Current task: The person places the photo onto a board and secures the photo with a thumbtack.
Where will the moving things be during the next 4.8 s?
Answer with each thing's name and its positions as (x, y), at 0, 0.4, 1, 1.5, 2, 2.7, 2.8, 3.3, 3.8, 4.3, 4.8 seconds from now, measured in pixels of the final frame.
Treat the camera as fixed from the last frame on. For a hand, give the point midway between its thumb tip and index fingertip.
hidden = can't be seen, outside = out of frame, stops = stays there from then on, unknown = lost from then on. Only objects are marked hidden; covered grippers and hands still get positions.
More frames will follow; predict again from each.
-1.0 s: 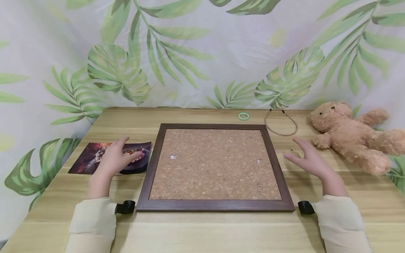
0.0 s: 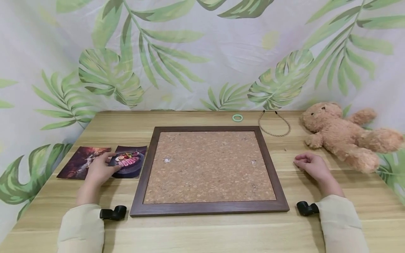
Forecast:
steak dish photo: (128, 162) (128, 162) (124, 162) (118, 154) (143, 141) (206, 135) (213, 137) (234, 145) (239, 148) stops
pink thumbtack: (294, 162) (294, 163) (294, 163) (296, 149) (291, 139) (267, 132) (265, 133) (258, 133) (252, 131) (245, 132) (244, 132)
left hand: (113, 159) (111, 158) (105, 156) (99, 147) (125, 135) (187, 133) (195, 135) (216, 142) (221, 145) stops
right hand: (286, 159) (286, 160) (285, 157) (286, 145) (280, 135) (258, 131) (256, 132) (249, 132) (242, 129) (236, 130) (235, 131)

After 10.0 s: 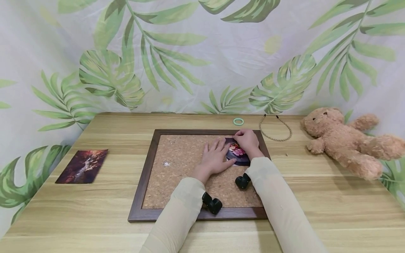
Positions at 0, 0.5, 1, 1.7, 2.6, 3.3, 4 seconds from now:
pink thumbtack: (235, 137) (237, 136) (239, 137) (245, 135) (242, 137) stops
right hand: (226, 136) (229, 135) (232, 135) (236, 135) (235, 136) stops

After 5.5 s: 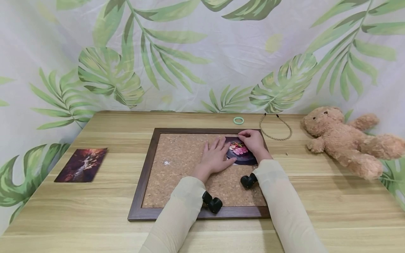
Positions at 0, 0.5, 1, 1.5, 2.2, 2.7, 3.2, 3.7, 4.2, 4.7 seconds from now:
right hand: (231, 135) (230, 136) (230, 137) (230, 137) (231, 137) (230, 137) (230, 134) (244, 125) (270, 136) (277, 145)

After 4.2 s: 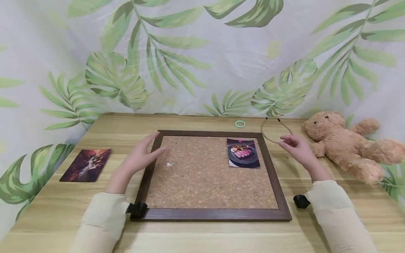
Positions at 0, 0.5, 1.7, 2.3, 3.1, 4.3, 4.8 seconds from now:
dark red fantasy art photo: (86, 165) (86, 165) (98, 168) (114, 152) (171, 147) (176, 152) (176, 152)
pink thumbtack: (287, 158) (287, 158) (287, 158) (290, 157) (269, 133) (214, 141) (187, 147)
left hand: (156, 139) (100, 139) (86, 162) (97, 144) (155, 138) (161, 145) (162, 145)
right hand: (271, 139) (278, 148) (278, 155) (281, 152) (260, 132) (205, 139) (180, 146)

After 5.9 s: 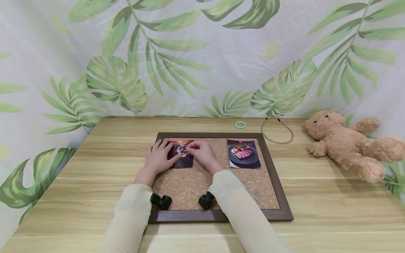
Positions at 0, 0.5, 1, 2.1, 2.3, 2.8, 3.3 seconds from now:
pink thumbtack: (187, 148) (181, 144) (177, 143) stops
right hand: (180, 148) (177, 145) (173, 140) stops

